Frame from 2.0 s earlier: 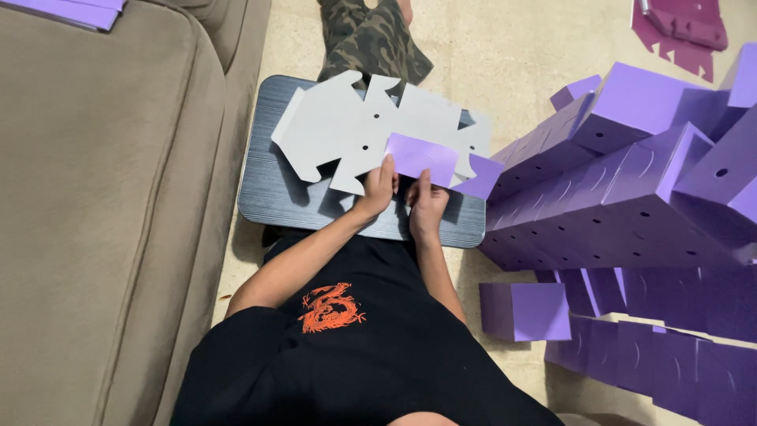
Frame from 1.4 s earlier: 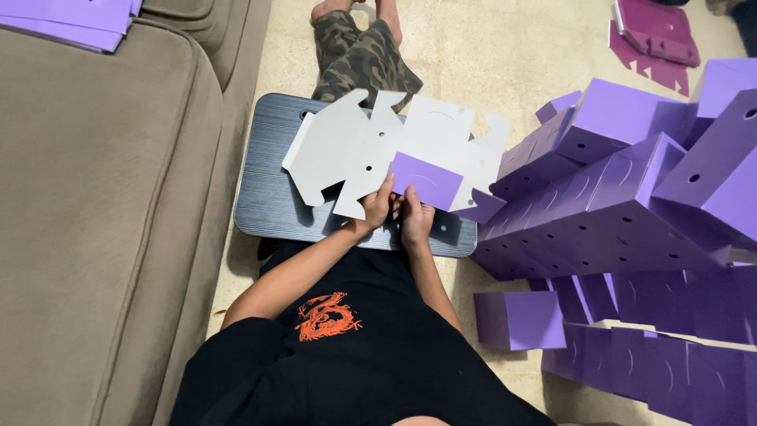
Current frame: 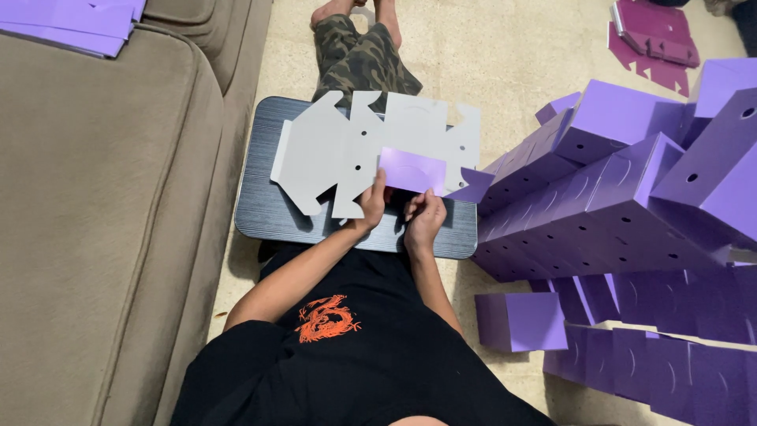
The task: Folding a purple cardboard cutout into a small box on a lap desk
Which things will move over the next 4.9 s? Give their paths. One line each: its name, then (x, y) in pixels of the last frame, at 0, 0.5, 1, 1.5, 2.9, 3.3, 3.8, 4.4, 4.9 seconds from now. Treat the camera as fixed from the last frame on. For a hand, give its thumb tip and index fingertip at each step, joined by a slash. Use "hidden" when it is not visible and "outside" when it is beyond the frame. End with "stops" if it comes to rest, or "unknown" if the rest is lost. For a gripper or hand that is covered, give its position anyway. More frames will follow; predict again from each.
purple and grey cardboard box cutout: (381, 156) (390, 158) (384, 156) (373, 146) (388, 142) (391, 141) (399, 149) (402, 144) (398, 137)
left hand: (385, 171)/(392, 178) (375, 187)/(384, 188) (369, 165)/(388, 188) (370, 149)/(377, 161) (381, 154)/(388, 180) (381, 159)/(389, 184) (377, 169)/(386, 192) (373, 168)/(385, 194) (372, 164)/(382, 182)
right hand: (432, 188)/(418, 200) (444, 190)/(434, 203) (440, 191)/(432, 205) (376, 169)/(377, 184) (391, 171)/(392, 179) (401, 172)/(393, 184) (421, 172)/(405, 184) (412, 172)/(399, 182) (391, 171)/(387, 179)

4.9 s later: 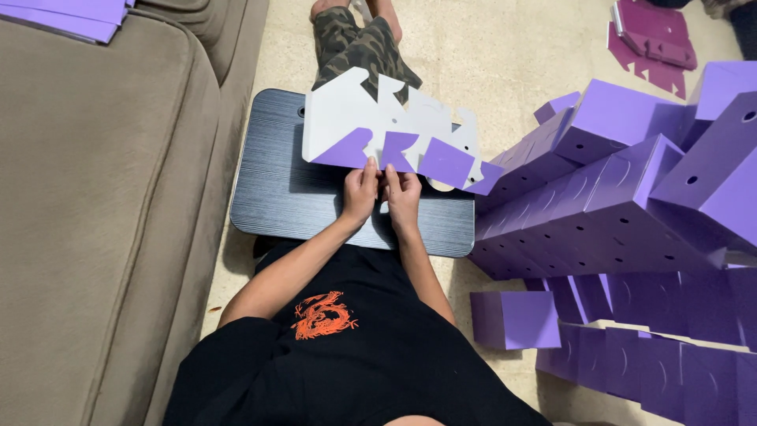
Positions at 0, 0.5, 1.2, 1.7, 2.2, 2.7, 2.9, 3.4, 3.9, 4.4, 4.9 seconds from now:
purple and grey cardboard box cutout: (397, 133) (406, 133) (408, 130) (401, 133) (394, 126) (400, 130) (398, 126) (405, 121) (382, 126) (381, 131) (357, 132)
left hand: (371, 160)/(381, 178) (370, 164)/(380, 187) (373, 166)/(381, 190) (379, 170)/(384, 192) (382, 169)/(388, 192) (377, 169)/(383, 193) (381, 170)/(382, 196) (383, 169)/(383, 195) (399, 166)/(402, 178) (392, 172)/(395, 196) (392, 195)/(398, 178)
right hand: (390, 167)/(386, 175) (399, 166)/(392, 176) (395, 166)/(392, 177) (403, 167)/(398, 177) (404, 167)/(397, 179) (403, 164)/(396, 176) (395, 165)/(390, 179) (407, 165)/(399, 176) (401, 163)/(394, 175) (412, 163)/(405, 172) (409, 171)/(400, 179)

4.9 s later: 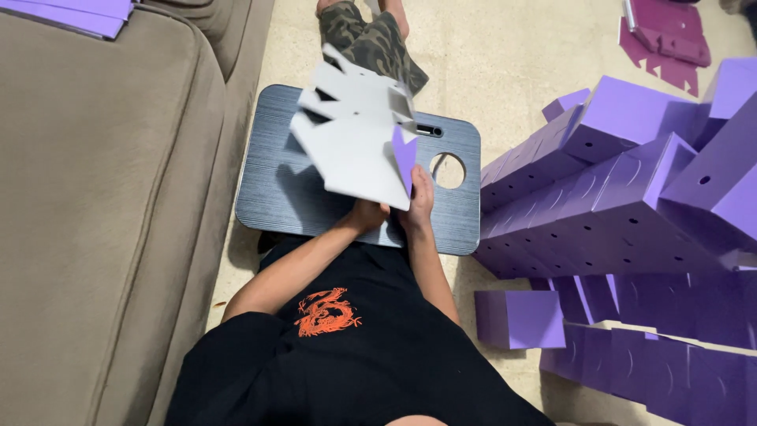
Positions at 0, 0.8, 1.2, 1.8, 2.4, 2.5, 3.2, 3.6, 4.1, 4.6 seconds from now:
purple and grey cardboard box cutout: (361, 128) (357, 118) (358, 116) (354, 110) (351, 110) (353, 111) (368, 107) (376, 110) (382, 113) (365, 114)
left hand: (396, 192)/(402, 175) (399, 174)/(396, 193) (394, 174)/(394, 190) (391, 166)/(392, 187) (389, 170)/(389, 193) (390, 171)/(390, 194) (385, 160)/(382, 189) (374, 161)/(378, 186) (377, 162)/(378, 191) (397, 181)/(394, 199)
right hand: (413, 167)/(404, 176) (413, 166)/(414, 154) (422, 164)/(424, 156) (406, 162)/(404, 178) (402, 165)/(397, 184) (405, 165)/(398, 183) (410, 164)/(397, 181) (410, 162)/(397, 182) (413, 163)/(399, 183) (411, 162)/(405, 175)

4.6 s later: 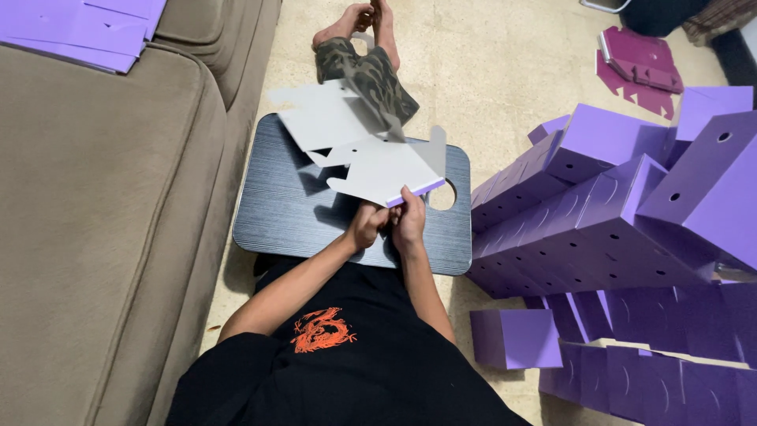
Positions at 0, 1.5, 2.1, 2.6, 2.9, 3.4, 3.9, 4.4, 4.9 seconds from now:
purple and grey cardboard box cutout: (361, 142) (348, 149) (333, 150) stops
left hand: (391, 205)/(390, 222) (405, 165)/(403, 178) (389, 146)/(389, 158) (393, 150)/(393, 169) (391, 154)/(396, 177) (388, 155)/(395, 180) (382, 154)/(389, 176) (385, 153)/(395, 173) (366, 147)/(391, 171)
right hand: (405, 187)/(400, 199) (433, 165)/(429, 174) (429, 164)/(422, 179) (418, 165)/(416, 177) (420, 162)/(417, 173) (408, 165)/(405, 181) (416, 165)/(402, 175) (416, 167)/(402, 177) (416, 171)/(400, 182)

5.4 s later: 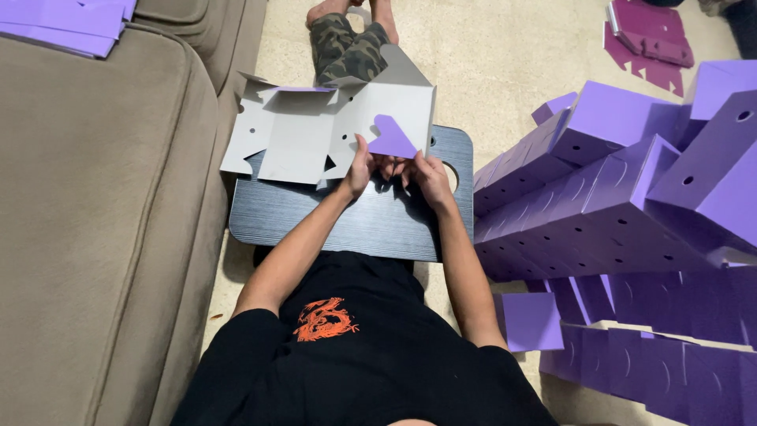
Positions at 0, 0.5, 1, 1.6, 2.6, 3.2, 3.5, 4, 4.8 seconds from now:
purple and grey cardboard box cutout: (334, 130) (358, 126) (365, 131) (359, 125) (365, 120) (365, 117) (367, 123) (385, 115) (382, 120)
left hand: (364, 127)/(395, 156) (383, 139)/(396, 157) (393, 144)/(400, 162) (382, 130)/(387, 148) (386, 136)/(392, 161) (388, 139)/(394, 160) (387, 141)/(394, 160) (377, 135)/(387, 156) (381, 137)/(382, 159)
right hand: (420, 149)/(400, 164) (456, 142)/(436, 152) (408, 153)/(397, 169) (389, 133)/(382, 159) (384, 139)/(376, 158) (387, 137)/(376, 157) (396, 135)/(384, 156) (422, 128)/(413, 147) (390, 141)/(387, 154)

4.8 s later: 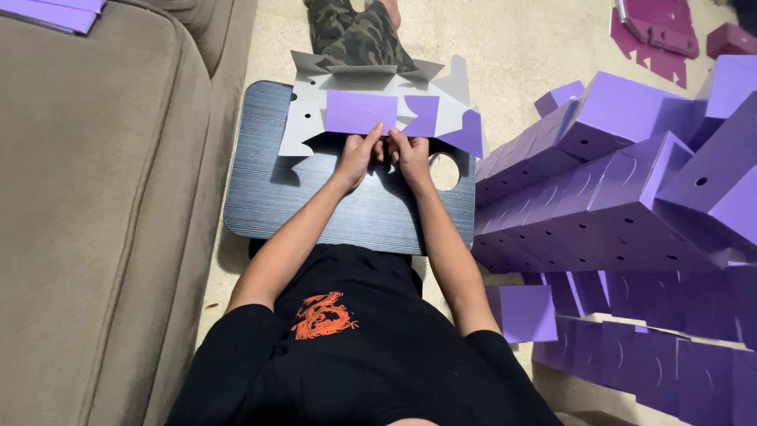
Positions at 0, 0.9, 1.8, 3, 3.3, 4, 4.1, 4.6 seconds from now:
purple and grey cardboard box cutout: (384, 106) (386, 110) (398, 105) (397, 106) (398, 110) (411, 107) stops
left hand: (383, 124)/(383, 147) (371, 126)/(380, 146) (366, 121)/(376, 141) (363, 119)/(378, 142) (351, 115)/(371, 138) (383, 130)/(387, 138) (376, 131)/(385, 134) (361, 116)/(375, 133)
right hand: (391, 128)/(388, 142) (395, 132)/(391, 143) (399, 125)/(388, 140) (407, 120)/(393, 140) (406, 121)/(392, 140) (424, 118)/(408, 134) (426, 118)/(412, 133) (417, 119)/(407, 135)

